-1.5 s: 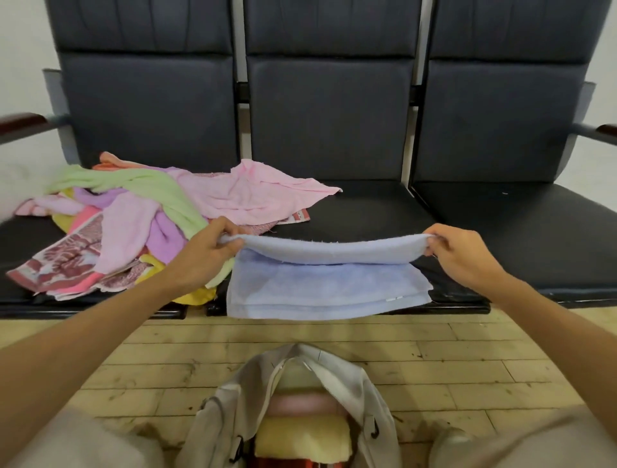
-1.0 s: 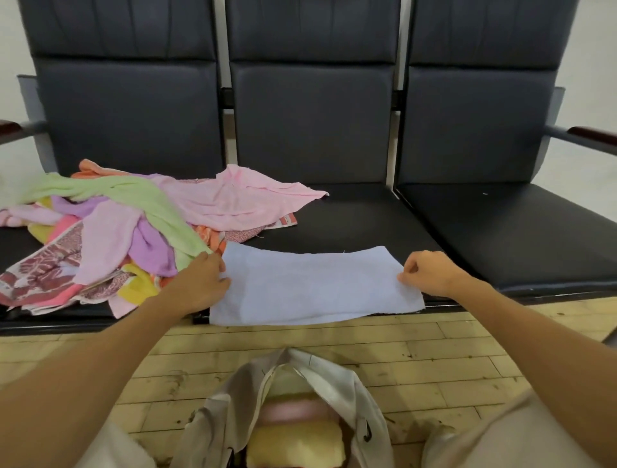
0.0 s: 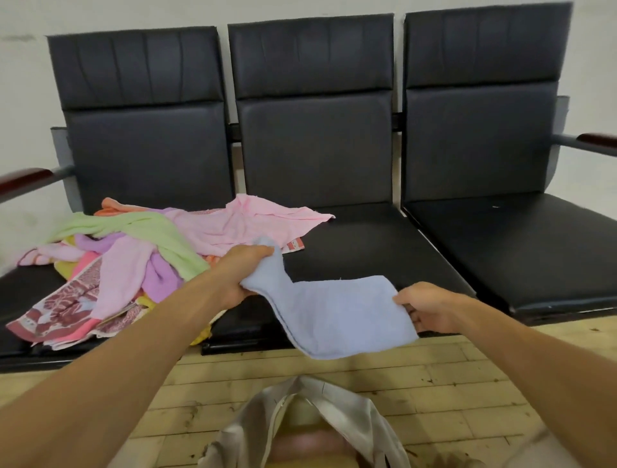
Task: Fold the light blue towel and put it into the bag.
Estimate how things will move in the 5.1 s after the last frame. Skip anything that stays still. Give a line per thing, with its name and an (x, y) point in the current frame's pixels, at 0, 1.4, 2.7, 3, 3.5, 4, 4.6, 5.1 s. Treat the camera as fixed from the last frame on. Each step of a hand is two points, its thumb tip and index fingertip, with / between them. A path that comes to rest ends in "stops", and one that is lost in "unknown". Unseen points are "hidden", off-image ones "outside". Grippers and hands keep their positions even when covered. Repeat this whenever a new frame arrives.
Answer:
light blue towel: (333, 314) (330, 335) (319, 332) (315, 332) (315, 330) (315, 323) (308, 313) (300, 312)
left hand: (273, 249)/(270, 253) (302, 326)/(306, 245) (252, 291)/(268, 262) (245, 311)/(267, 298) (261, 293)/(276, 269) (273, 311)/(280, 292) (259, 286)/(258, 274) (244, 296)/(250, 281)
right hand: (394, 299)/(391, 302) (316, 293)/(314, 292) (359, 282)/(340, 260) (362, 282)/(350, 278) (353, 272)/(341, 263) (361, 322)/(372, 300) (355, 298)/(340, 271) (353, 269)/(331, 275)

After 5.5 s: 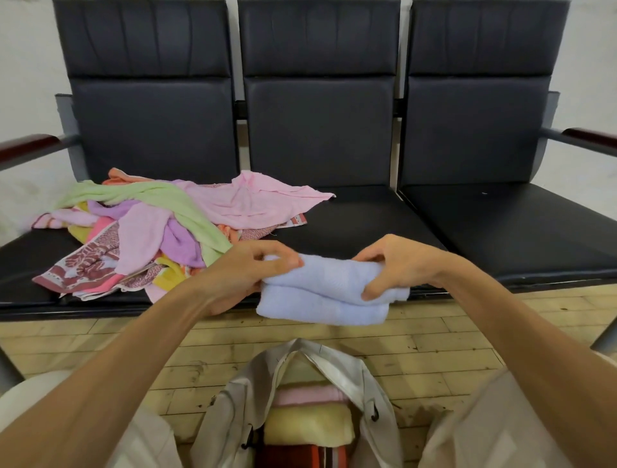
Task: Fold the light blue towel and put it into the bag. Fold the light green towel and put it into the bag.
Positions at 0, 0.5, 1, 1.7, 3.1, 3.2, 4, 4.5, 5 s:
light blue towel: (327, 289) (313, 314) (318, 318) (317, 403) (300, 376) stops
light green towel: (162, 198) (162, 198) (162, 198) (162, 198) (162, 198) (162, 198) (179, 201) (262, 209) (265, 251)
left hand: (306, 264)/(306, 263) (290, 345)/(299, 320) (283, 333)/(289, 320) (280, 406)/(287, 369) (274, 329)/(280, 326) (264, 300)/(271, 297) (166, 240)/(178, 228) (276, 231)/(269, 230) (273, 250)/(272, 244)
right hand: (365, 298)/(349, 279) (346, 317)/(339, 293) (320, 339)/(319, 315) (316, 411)/(318, 388) (309, 332)/(300, 332) (301, 301)/(292, 303) (214, 217)/(212, 223) (387, 174)/(367, 176) (367, 249)/(372, 259)

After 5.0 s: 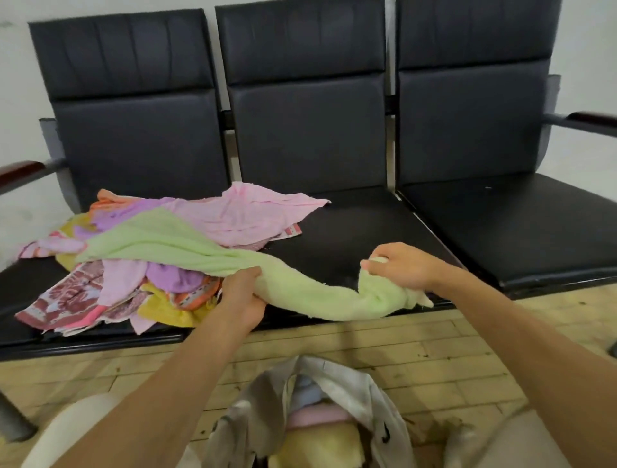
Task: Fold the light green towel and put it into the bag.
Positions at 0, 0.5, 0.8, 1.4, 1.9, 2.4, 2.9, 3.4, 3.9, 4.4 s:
light green towel: (255, 268) (262, 283) (286, 295) (303, 331) (310, 347) (305, 317) (308, 321) (306, 319) (306, 265) (305, 258)
left hand: (262, 269)/(261, 262) (283, 286)/(294, 287) (267, 298)/(272, 294) (250, 323)/(263, 306) (257, 318)/(260, 322) (190, 252)/(195, 248) (190, 251)/(187, 242) (198, 247)/(203, 246) (131, 121)/(127, 107) (133, 139)/(131, 139)
right hand: (361, 263)/(368, 272) (284, 276)/(291, 294) (324, 246)/(311, 248) (376, 309)/(377, 288) (378, 266)/(384, 281) (380, 252)/(370, 247) (401, 218)/(397, 222) (397, 246)/(390, 243) (451, 104)/(444, 97) (438, 123)/(435, 135)

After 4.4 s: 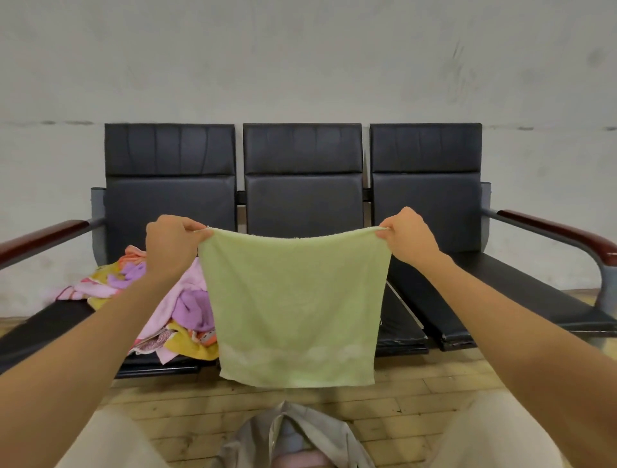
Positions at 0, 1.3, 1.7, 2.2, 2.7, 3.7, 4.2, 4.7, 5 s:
light green towel: (297, 309) (302, 342) (300, 333) (303, 336) (303, 336) (317, 338) (326, 337) (318, 338) (312, 355)
left hand: (206, 226)/(203, 225) (255, 336)/(253, 337) (253, 311)/(255, 312) (252, 346)/(250, 348) (251, 333)/(232, 342) (288, 294)/(289, 295) (348, 320)/(353, 321) (289, 318)/(294, 307) (291, 339)/(299, 288)
right hand: (381, 227)/(381, 232) (353, 325)/(346, 327) (355, 304)/(349, 307) (369, 325)/(375, 332) (361, 325)/(370, 325) (349, 329)/(355, 328) (358, 312)/(350, 328) (324, 317)/(329, 312) (296, 331)/(294, 322)

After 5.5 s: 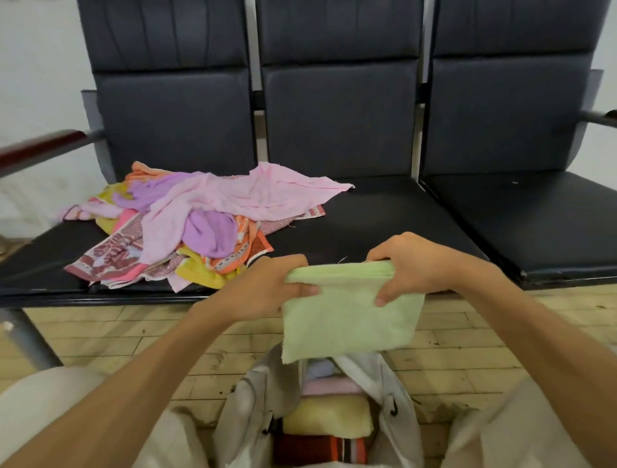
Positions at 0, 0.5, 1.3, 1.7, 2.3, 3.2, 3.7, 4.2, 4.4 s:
light green towel: (349, 309) (347, 280) (359, 281) (341, 284) (362, 278) (348, 242) (354, 270) (353, 295) (346, 296)
left hand: (320, 288)/(303, 285) (294, 248)/(294, 240) (294, 238)/(318, 249) (303, 251)/(308, 222) (320, 289)/(318, 276) (301, 240)/(308, 212) (315, 259)/(325, 234) (323, 321)/(330, 309) (324, 319)/(333, 299)
right hand: (373, 303)/(371, 283) (394, 247)/(383, 236) (401, 218)/(395, 245) (392, 282)/(375, 264) (401, 271)/(390, 250) (407, 222)/(383, 216) (394, 264)/(383, 255) (393, 310)/(368, 270) (358, 330)/(336, 283)

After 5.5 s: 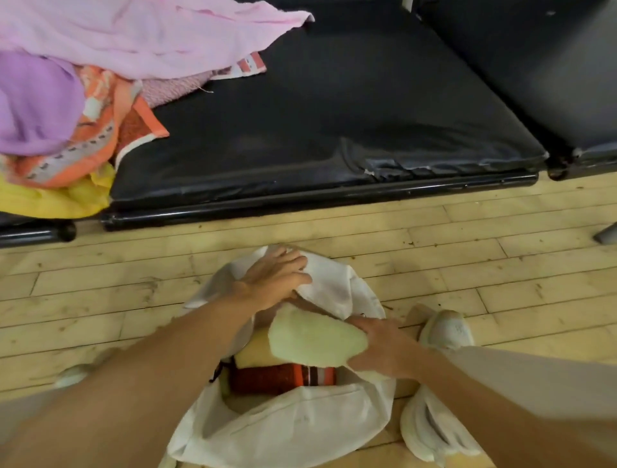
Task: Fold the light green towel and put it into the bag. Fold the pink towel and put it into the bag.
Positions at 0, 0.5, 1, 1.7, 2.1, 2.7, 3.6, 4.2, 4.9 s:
light green towel: (320, 340) (301, 311) (316, 296) (325, 299) stops
pink towel: (145, 34) (145, 34) (145, 34) (145, 34) (145, 34) (145, 34) (234, 101) (285, 143) (279, 159)
off-white bag: (287, 365) (285, 365) (283, 365) (276, 365) (280, 315) stops
right hand: (345, 359)/(335, 320) (310, 335)/(322, 309) (324, 321)/(345, 290) (366, 315)/(348, 308) (342, 166)/(320, 169) (70, 121)/(61, 113) (168, 10)/(162, 9) (360, 163)/(377, 159) (332, 151)/(327, 158)

